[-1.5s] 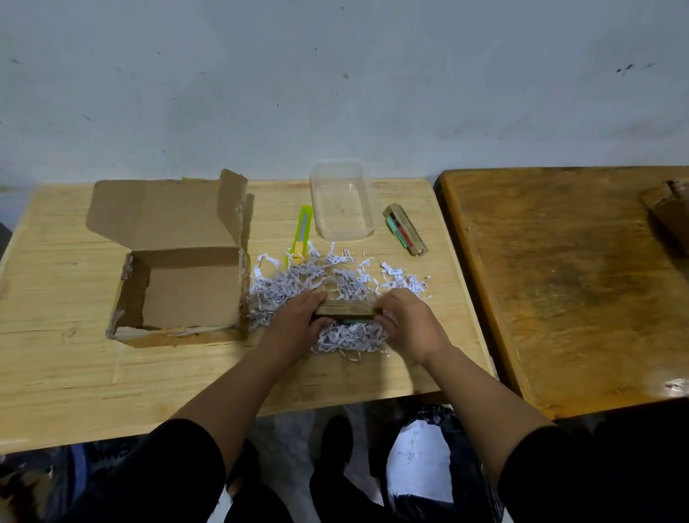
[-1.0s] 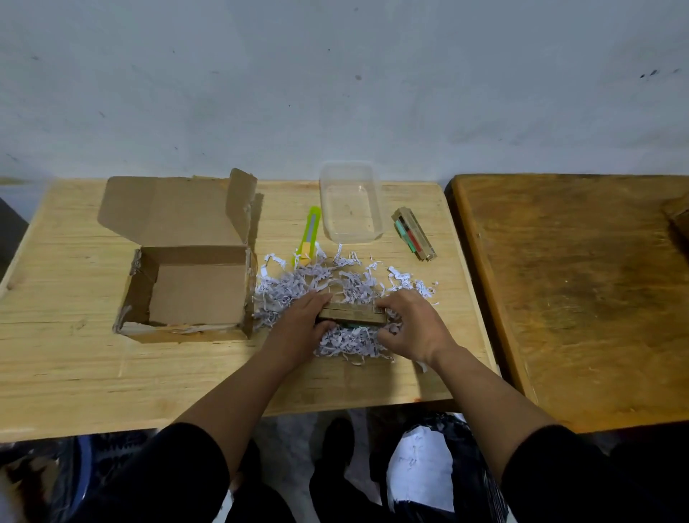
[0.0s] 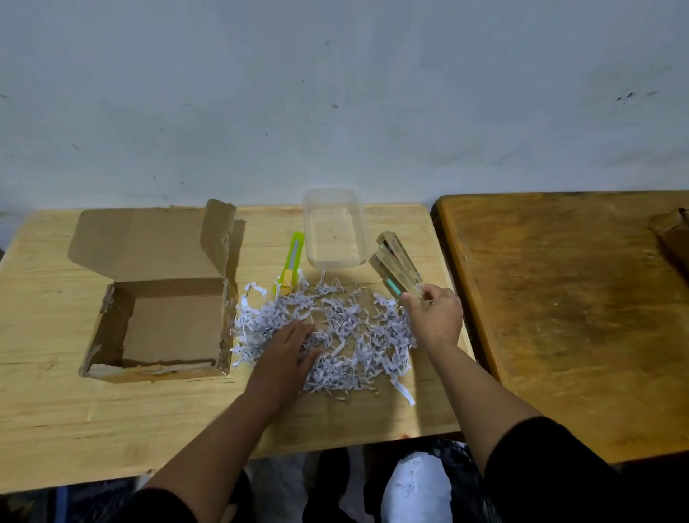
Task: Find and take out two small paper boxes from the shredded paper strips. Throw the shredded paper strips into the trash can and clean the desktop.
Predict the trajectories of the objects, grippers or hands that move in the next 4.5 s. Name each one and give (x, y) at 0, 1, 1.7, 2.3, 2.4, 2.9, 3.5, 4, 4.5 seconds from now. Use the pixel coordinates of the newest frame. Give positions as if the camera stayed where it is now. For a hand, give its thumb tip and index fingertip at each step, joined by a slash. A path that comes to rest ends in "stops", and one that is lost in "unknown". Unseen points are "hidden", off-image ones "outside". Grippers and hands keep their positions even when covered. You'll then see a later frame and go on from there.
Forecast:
bunch of shredded white paper: (328, 339) (325, 340) (328, 335) (397, 332) (421, 348) (486, 486) (442, 496) (414, 502) (414, 502)
left hand: (318, 346)/(314, 323) (323, 382)/(290, 310) (311, 362)/(320, 330) (378, 381)/(392, 348) (411, 413)/(426, 380) outside outside outside/(547, 492) (345, 416)/(316, 364)
right hand: (405, 291)/(423, 284) (355, 389)/(360, 312) (332, 360)/(329, 325) (390, 385)/(405, 343) (421, 416)/(437, 371) outside outside outside/(611, 502) (400, 424)/(436, 378)

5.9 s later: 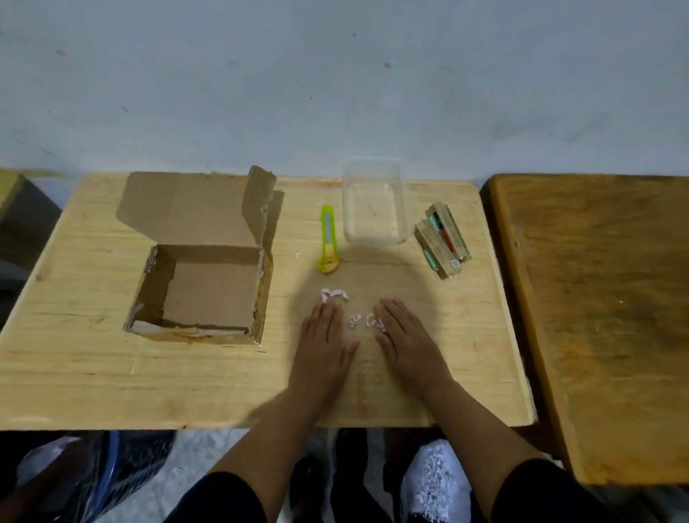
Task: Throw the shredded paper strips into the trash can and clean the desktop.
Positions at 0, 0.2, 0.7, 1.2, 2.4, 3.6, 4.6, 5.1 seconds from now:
small clump of white paper scraps: (358, 315) (370, 327) (362, 347) (355, 338) (374, 378) (406, 376) (399, 336) (425, 385)
left hand: (354, 339)/(337, 306) (373, 367)/(365, 336) (314, 358)/(313, 324) (308, 358)/(313, 327) (306, 356)/(300, 320) (365, 379)/(369, 343) stops
right hand: (379, 332)/(379, 307) (384, 350)/(386, 324) (339, 379)/(380, 320) (350, 353)/(347, 343) (328, 329)/(318, 304) (389, 396)/(402, 348) (399, 349)/(394, 337) (423, 424)/(419, 392)

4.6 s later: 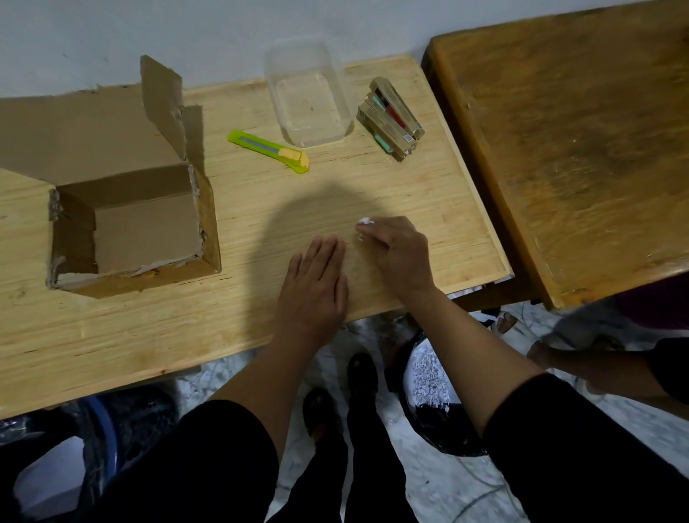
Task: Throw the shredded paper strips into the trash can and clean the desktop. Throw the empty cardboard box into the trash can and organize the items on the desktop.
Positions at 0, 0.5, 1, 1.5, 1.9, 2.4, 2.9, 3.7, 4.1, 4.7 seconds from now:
small clump of white paper scraps: (367, 223) (403, 267) (472, 300) hidden hidden hidden hidden hidden hidden hidden
open empty cardboard box: (129, 203) (129, 203) (129, 203) (129, 203) (129, 203) (129, 203) (162, 197) (197, 144) (440, 106) (581, 352)
left hand: (342, 277)/(339, 243) (346, 279)/(340, 243) (412, 283)/(405, 246) (414, 283)/(406, 249) (426, 303)/(406, 278) (322, 221)/(291, 201) (94, 258)/(13, 201) (84, 225)/outside (349, 214)/(297, 63) (597, 446)/(609, 346)
right hand: (370, 236)/(362, 227) (409, 303)/(399, 274) (477, 316)/(464, 310) (518, 389)/(512, 371) (514, 357)/(526, 334) (442, 218)/(472, 150) (150, 264)/(188, 181) (114, 236)/(157, 144) (383, 240)/(527, 153) (627, 495)/outside

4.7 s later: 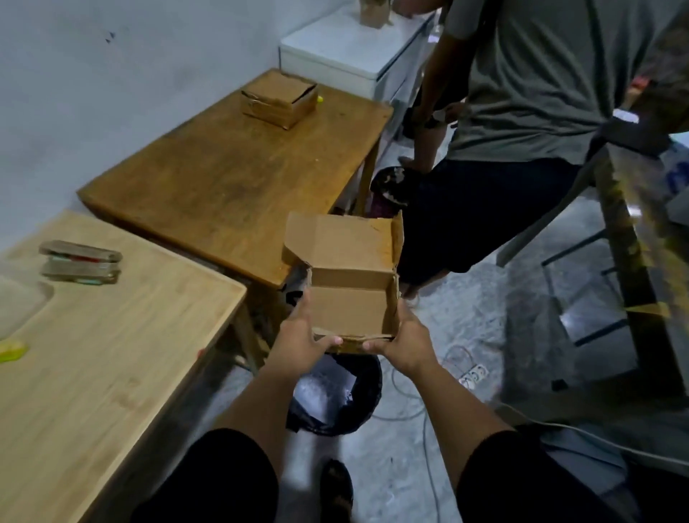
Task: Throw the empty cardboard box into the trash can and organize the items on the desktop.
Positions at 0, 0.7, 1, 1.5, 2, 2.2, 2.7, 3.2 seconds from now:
small brown paper box with green contents: (80, 272) (80, 272) (80, 272) (80, 272) (80, 272) (80, 272) (68, 273) (20, 249)
small brown paper box with red and teal contents: (81, 252) (81, 252) (81, 252) (81, 252) (81, 252) (81, 252) (70, 254) (23, 228)
open empty cardboard box: (350, 289) (323, 366) (323, 366) (323, 366) (323, 366) hidden hidden hidden
left hand: (339, 335)/(303, 283) (318, 260)/(299, 244) (242, 180)/(202, 152) outside outside outside (4, 311)/outside (7, 310)/outside
right hand: (362, 343)/(388, 293) (346, 271)/(351, 242) (282, 185)/(288, 142) (69, 145)/(78, 94) (25, 241)/(33, 200) (59, 269)/(61, 231) (74, 286)/(75, 241) (23, 265)/(31, 216)

